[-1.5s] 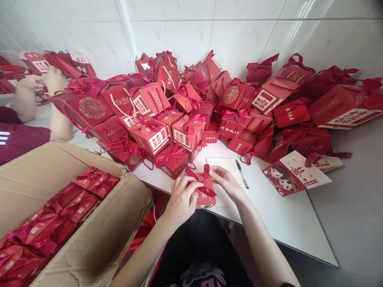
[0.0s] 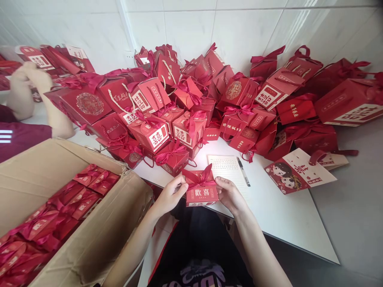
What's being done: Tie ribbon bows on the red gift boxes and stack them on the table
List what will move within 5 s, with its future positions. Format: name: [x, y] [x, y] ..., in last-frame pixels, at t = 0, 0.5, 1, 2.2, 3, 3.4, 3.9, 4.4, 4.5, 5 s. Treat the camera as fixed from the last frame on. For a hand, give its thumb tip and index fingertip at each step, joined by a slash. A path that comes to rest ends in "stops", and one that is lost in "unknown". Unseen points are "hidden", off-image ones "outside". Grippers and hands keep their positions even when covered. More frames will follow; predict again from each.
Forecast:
small red gift box with ribbon bow: [201, 188] [204, 188] [197, 184] [203, 189] [206, 192] [210, 194] [209, 197] [212, 195] stops
left hand: [187, 183]/[182, 191] [197, 200]/[188, 184] [182, 183]/[181, 176] [187, 186]/[190, 181] [199, 190]/[193, 189] [194, 194]/[198, 185] [201, 198]/[194, 197] [193, 189]/[195, 188] stops
right hand: [214, 177]/[221, 188] [218, 177]/[213, 175] [216, 193]/[213, 190] [208, 204]/[214, 169] [207, 210]/[217, 168] [209, 212]/[218, 170] [207, 217]/[215, 172] [210, 214]/[219, 172] stops

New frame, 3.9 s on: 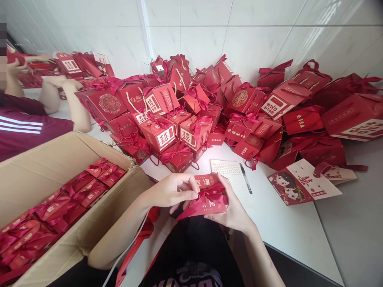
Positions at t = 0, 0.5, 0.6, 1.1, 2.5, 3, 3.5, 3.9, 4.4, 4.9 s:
small red gift box with ribbon bow: [208, 195] [211, 194] [211, 194] [212, 193] [207, 188] stops
left hand: [200, 194]/[194, 194] [194, 185]/[195, 185] [196, 185]/[195, 187] [195, 184]/[195, 185] [192, 178]/[195, 175] [205, 184]/[206, 184] [201, 178]/[206, 177] [198, 178]/[203, 179] [194, 173]/[188, 187] [197, 179]/[193, 186]
right hand: [205, 215]/[216, 173] [208, 213]/[220, 173] [208, 214]/[220, 173] [209, 212]/[221, 173] [231, 190]/[226, 191] [222, 193]/[227, 204] [219, 201]/[221, 202] [199, 203]/[190, 199] [237, 190]/[233, 203] [220, 178]/[226, 190]

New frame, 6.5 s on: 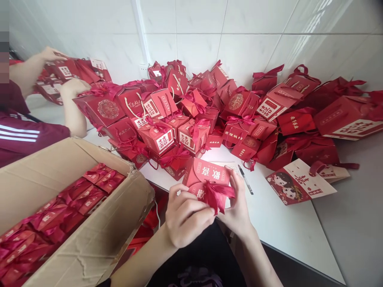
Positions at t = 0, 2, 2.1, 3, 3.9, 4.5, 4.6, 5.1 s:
small red gift box with ribbon bow: [207, 183] [61, 255] [91, 222] hidden hidden hidden hidden hidden
black pen: [245, 179] hidden hidden [241, 171] [274, 166] [239, 172] stops
left hand: [211, 208]/[218, 214] [59, 279]/[45, 260] [87, 243]/[74, 232] unknown

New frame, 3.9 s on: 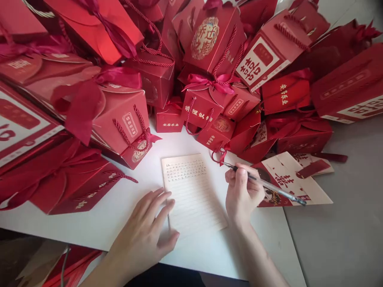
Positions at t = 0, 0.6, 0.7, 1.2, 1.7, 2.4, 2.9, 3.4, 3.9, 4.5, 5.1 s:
red gift box with rope handles and ribbon: [111, 112] [111, 112] [111, 112] [111, 112] [111, 112] [93, 123] [136, 248] [135, 251] [124, 268] hidden [132, 245]
black pen: [263, 183] [205, 188] [203, 187] [202, 188] [212, 182] [205, 208] stops
left hand: [171, 225]/[175, 204] [175, 226]/[176, 206] [174, 225]/[176, 207] [174, 227]/[176, 207] [174, 230]/[175, 208] outside outside/[69, 228] outside unknown
right hand: [241, 168]/[237, 168] [176, 177]/[186, 189] [175, 178]/[186, 190] [176, 180]/[186, 191] [196, 168]/[199, 170] [89, 142]/[116, 80] outside/[178, 219] [147, 206]/[157, 211] [253, 159]/[253, 168] unknown

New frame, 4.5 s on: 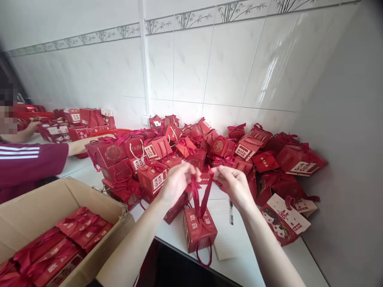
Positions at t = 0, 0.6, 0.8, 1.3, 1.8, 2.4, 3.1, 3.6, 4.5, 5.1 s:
red gift box with rope handles and ribbon: [200, 229] [198, 236] [202, 234] [200, 227] [202, 236] [204, 239] [202, 238] [203, 239] [198, 233] [199, 233]
left hand: [187, 163]/[190, 174] [197, 219]/[198, 221] [194, 220]/[196, 221] [193, 219]/[196, 217] [196, 220]/[197, 218] [199, 224]/[199, 220] [198, 220]/[198, 221] [201, 224]/[199, 225] [174, 205]/[176, 206] [152, 193]/[150, 203]
right hand: [223, 165]/[217, 176] [205, 219]/[199, 222] [206, 222]/[200, 221] [205, 219]/[201, 219] [204, 220]/[203, 220] [207, 223]/[207, 222] [203, 228]/[205, 225] [204, 230]/[205, 228] [228, 207]/[223, 218] [249, 210]/[244, 212]

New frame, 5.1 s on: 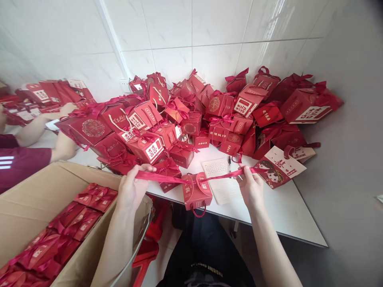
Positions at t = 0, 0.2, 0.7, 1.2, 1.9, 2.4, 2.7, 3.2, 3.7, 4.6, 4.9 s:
left hand: [141, 165]/[142, 174] [131, 163]/[126, 180] [165, 184]/[164, 175] [162, 186]/[152, 196] [182, 152]/[186, 140] [191, 152]/[192, 144] [188, 146]/[189, 144] [196, 146]/[196, 146] [190, 139]/[188, 143] [188, 143]/[187, 147] [193, 147]/[191, 151]
right hand: [245, 165]/[240, 168] [243, 166]/[244, 165] [261, 158]/[253, 164] [235, 152]/[231, 153] [198, 153]/[199, 155] [207, 143]/[205, 144] [206, 142]/[206, 144] [194, 146]/[204, 144] [198, 147]/[202, 147] [195, 158]/[195, 157] [201, 155]/[198, 145]

